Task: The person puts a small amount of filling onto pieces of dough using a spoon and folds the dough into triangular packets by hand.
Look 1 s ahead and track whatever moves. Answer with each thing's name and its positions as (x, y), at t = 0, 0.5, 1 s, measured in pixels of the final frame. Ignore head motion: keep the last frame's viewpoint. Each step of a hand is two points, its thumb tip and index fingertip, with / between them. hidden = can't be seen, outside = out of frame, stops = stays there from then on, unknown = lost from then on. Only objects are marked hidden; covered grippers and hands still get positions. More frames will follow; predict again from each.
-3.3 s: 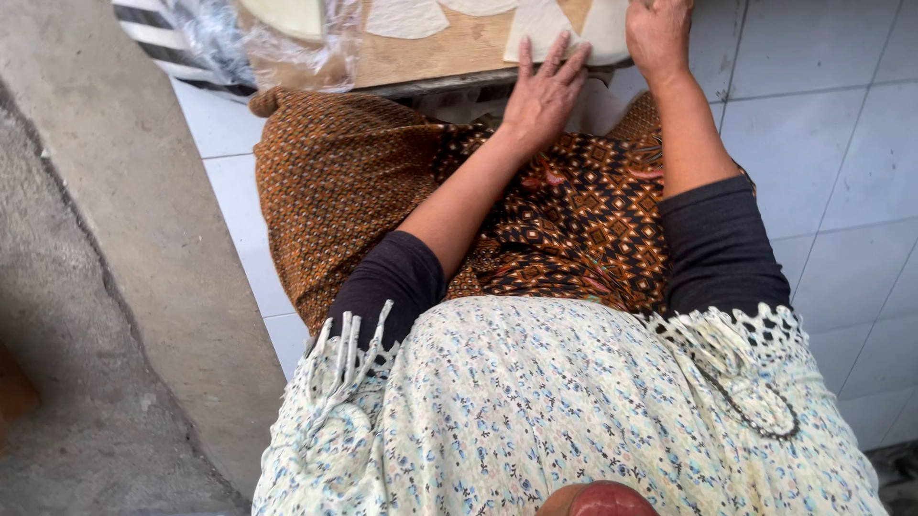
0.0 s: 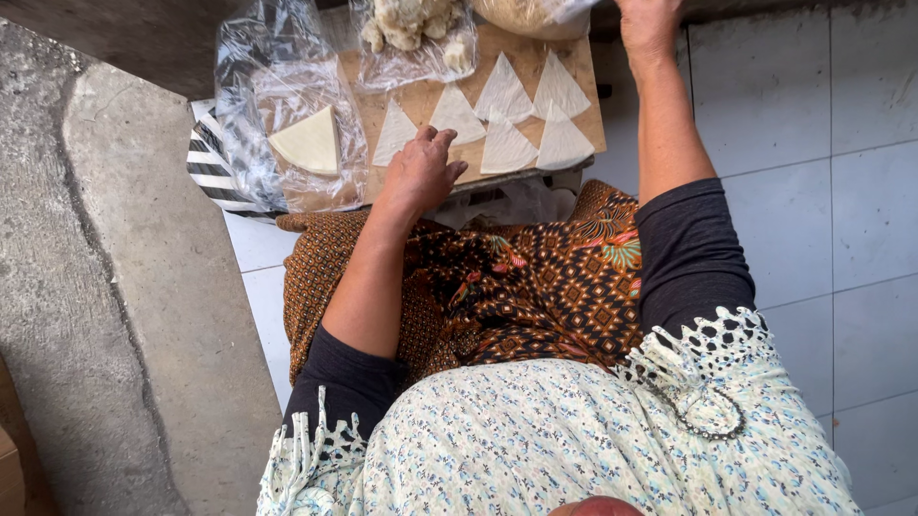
blue plastic spoon: hidden (593, 94) (566, 126)
left hand: (463, 167)/(451, 133) (458, 175)/(446, 143) (457, 181)/(443, 152)

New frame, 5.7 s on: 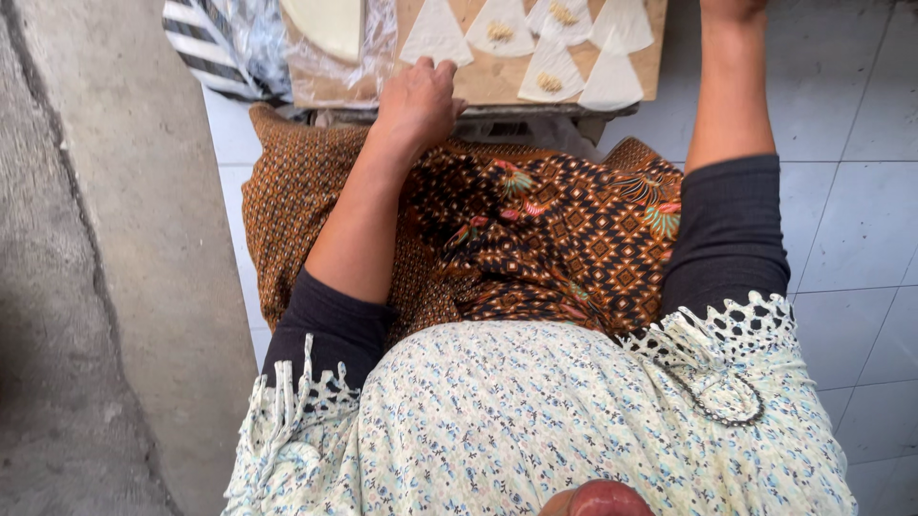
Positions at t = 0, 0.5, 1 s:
left hand: (463, 106)/(446, 76) (468, 108)/(454, 71) (471, 134)/(441, 131)

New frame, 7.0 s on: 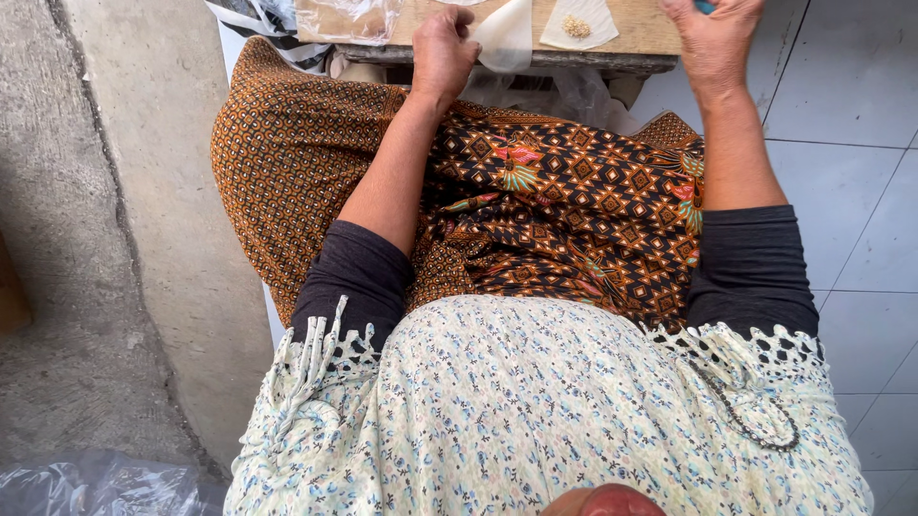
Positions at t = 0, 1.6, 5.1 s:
blue plastic spoon: (703, 6) hidden (568, 6)

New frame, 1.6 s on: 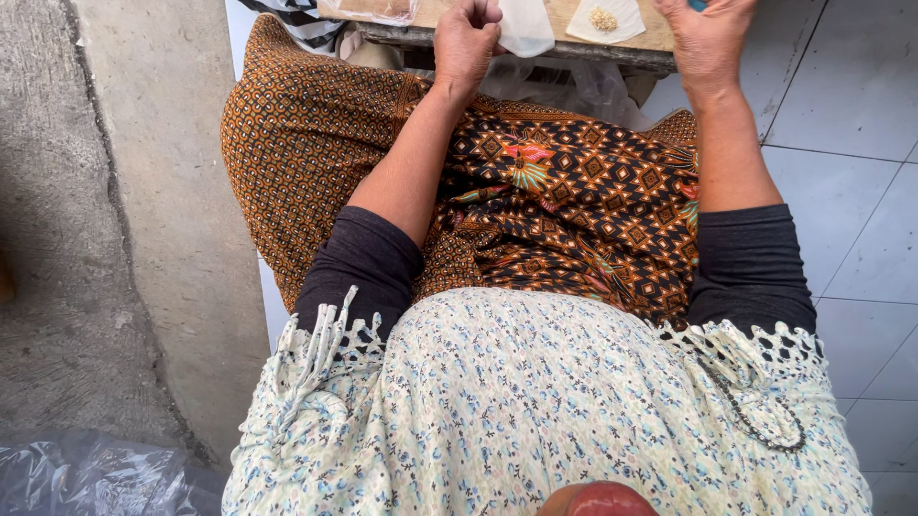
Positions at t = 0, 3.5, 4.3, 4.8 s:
triangular dough piece: (525, 26) (524, 14) (526, 7) (531, 10)

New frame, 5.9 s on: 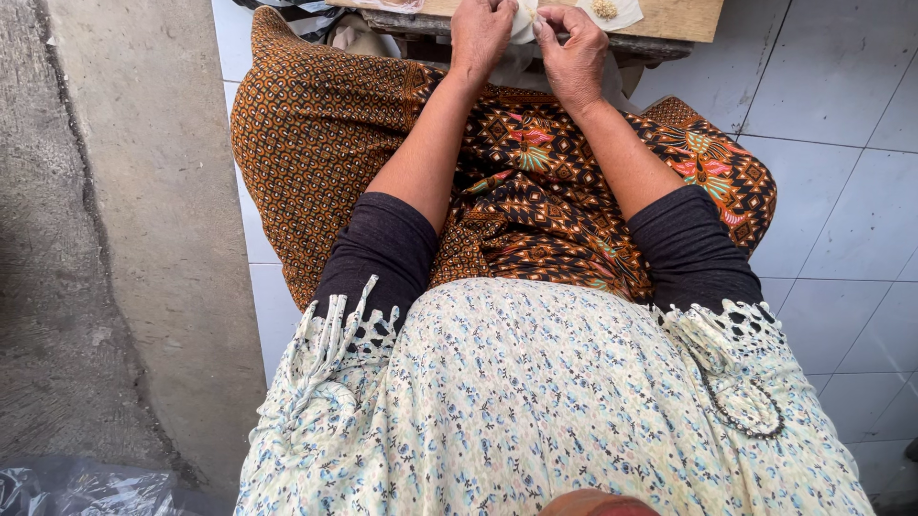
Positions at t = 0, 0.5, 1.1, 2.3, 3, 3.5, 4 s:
left hand: (512, 3)/(511, 8) (513, 14)/(501, 11) (502, 20)/(499, 12) (510, 18)/(506, 5) (500, 29)/(496, 25) (489, 29)/(499, 19) (495, 27)/(505, 15)
right hand: (536, 24)/(541, 12) (533, 40)/(526, 8) (537, 38)/(539, 23) (538, 13)/(530, 10) (521, 28)/(526, 23) (540, 28)/(534, 30) (542, 23)/(531, 16)

